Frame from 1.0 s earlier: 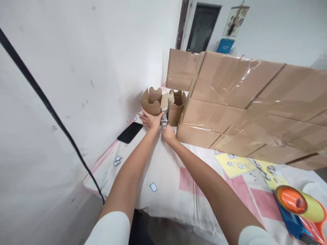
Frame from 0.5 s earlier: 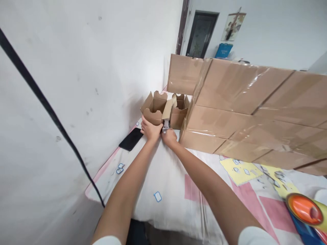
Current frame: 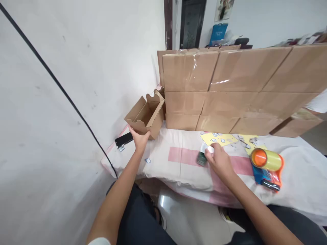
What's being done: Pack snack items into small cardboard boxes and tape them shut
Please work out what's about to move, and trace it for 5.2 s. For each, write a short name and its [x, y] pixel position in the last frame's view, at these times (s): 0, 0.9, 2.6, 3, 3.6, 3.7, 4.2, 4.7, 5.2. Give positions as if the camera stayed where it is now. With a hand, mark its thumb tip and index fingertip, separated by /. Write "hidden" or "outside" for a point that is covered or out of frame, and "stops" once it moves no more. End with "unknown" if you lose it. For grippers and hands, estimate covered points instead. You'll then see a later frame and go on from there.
small cardboard box: [147, 117] [179, 136] [178, 140] [177, 145] [180, 155] [181, 155] [182, 155] [186, 163] [182, 156]
white and green drink carton: [205, 155] [220, 160] [208, 121] [188, 144] [174, 161] [176, 161] [185, 161] [185, 161] hidden
black smartphone: [124, 140] [131, 132] [131, 125] stops
left hand: [150, 131]/[130, 123] [137, 130]/[134, 128] [144, 152]/[149, 151] [145, 157]/[150, 153] [147, 161]/[155, 155] [148, 162]/[156, 155] [157, 162]/[151, 150] [166, 171]/[168, 160] [161, 155]/[156, 135]
right hand: [208, 150]/[210, 150] [220, 152]/[218, 150] [194, 134]/[202, 108] unknown

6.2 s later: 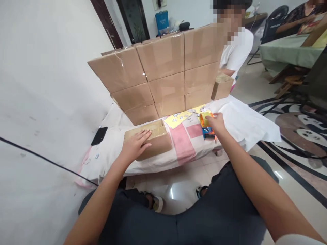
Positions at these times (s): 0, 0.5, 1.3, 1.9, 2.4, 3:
small cardboard box: [149, 140] [146, 129] stops
orange and blue tape dispenser: [207, 125] [200, 130] [186, 130] [190, 118] [190, 126] [190, 138]
left hand: [152, 143]/[153, 132] [153, 135]/[155, 133] [185, 142]/[184, 134] [190, 145]/[194, 152] [186, 151]/[187, 159] [177, 147]/[175, 150]
right hand: [207, 117]/[212, 114] [195, 121]/[195, 122] [194, 115]/[183, 121] [202, 104]/[195, 114] unknown

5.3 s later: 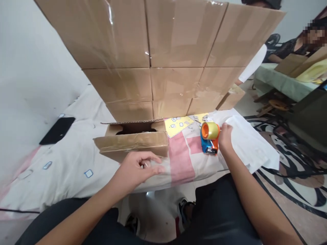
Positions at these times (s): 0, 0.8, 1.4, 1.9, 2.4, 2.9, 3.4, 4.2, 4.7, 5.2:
left hand: [163, 168]/[160, 167] [160, 177]/[157, 169] [165, 195]/[165, 193] [100, 153]/[110, 142] [111, 150]/[121, 148] [112, 149]/[121, 149] [120, 156]/[120, 151] [122, 151]/[123, 150] [126, 152]/[123, 150] [128, 150]/[123, 150]

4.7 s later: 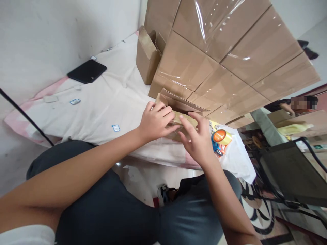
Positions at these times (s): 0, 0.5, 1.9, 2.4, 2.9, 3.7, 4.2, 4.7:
small cardboard box: [180, 116] [179, 117] [181, 122] stops
left hand: [177, 123]/[171, 120] [180, 123]/[172, 120] [177, 122]/[174, 126] [173, 120]/[168, 123] [180, 125]/[176, 114] [178, 125]/[180, 112] stops
right hand: [183, 131]/[179, 115] [183, 132]/[178, 128] [207, 114]/[203, 117] [207, 115]/[202, 119] [215, 109]/[209, 111] [221, 103]/[215, 107] [186, 103]/[189, 105] [189, 100]/[185, 99]

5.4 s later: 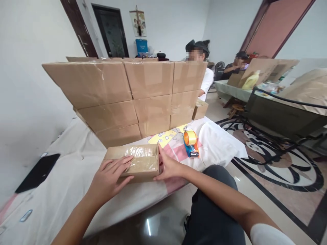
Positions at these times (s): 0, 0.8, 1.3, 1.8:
small cardboard box: [134, 162] [223, 120] [209, 120] [208, 119]
left hand: [130, 174]/[132, 166] [137, 179]/[136, 183] [140, 181]/[136, 186] [138, 179]/[135, 184]
right hand: [154, 184]/[156, 143] [220, 133]/[241, 127] [206, 131]/[226, 127] [207, 134]/[212, 131]

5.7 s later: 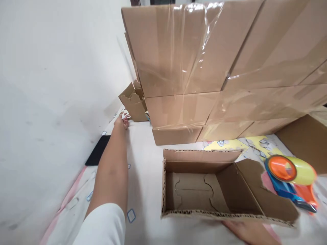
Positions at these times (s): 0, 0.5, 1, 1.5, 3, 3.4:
small cardboard box: [215, 189] [210, 189] [194, 181] [178, 172] [172, 175] [176, 174]
white snack packet: hidden hidden [103, 115] [143, 145] [223, 190] hidden

